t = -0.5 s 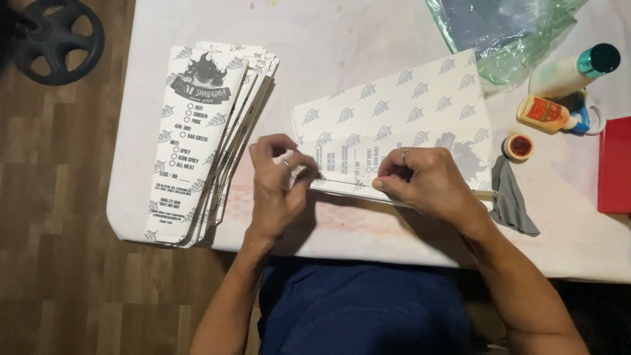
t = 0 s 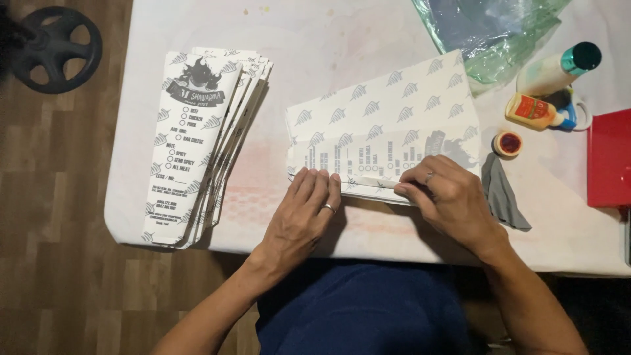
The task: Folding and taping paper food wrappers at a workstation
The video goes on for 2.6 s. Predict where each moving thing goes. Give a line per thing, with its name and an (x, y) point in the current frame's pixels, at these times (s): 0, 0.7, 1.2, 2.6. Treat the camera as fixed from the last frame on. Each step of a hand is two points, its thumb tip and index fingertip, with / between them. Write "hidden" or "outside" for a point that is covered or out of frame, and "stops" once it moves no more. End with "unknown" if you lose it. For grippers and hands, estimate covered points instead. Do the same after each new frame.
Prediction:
small tape roll with red center: (508, 144) (508, 144) (508, 144) (478, 194)
left hand: (332, 197)/(341, 176) (365, 245)/(389, 183) (359, 235)/(396, 183) (326, 188)/(403, 181)
right hand: (398, 183)/(401, 181) (407, 183)/(415, 180) (425, 190)/(437, 185) (469, 215)/(474, 193)

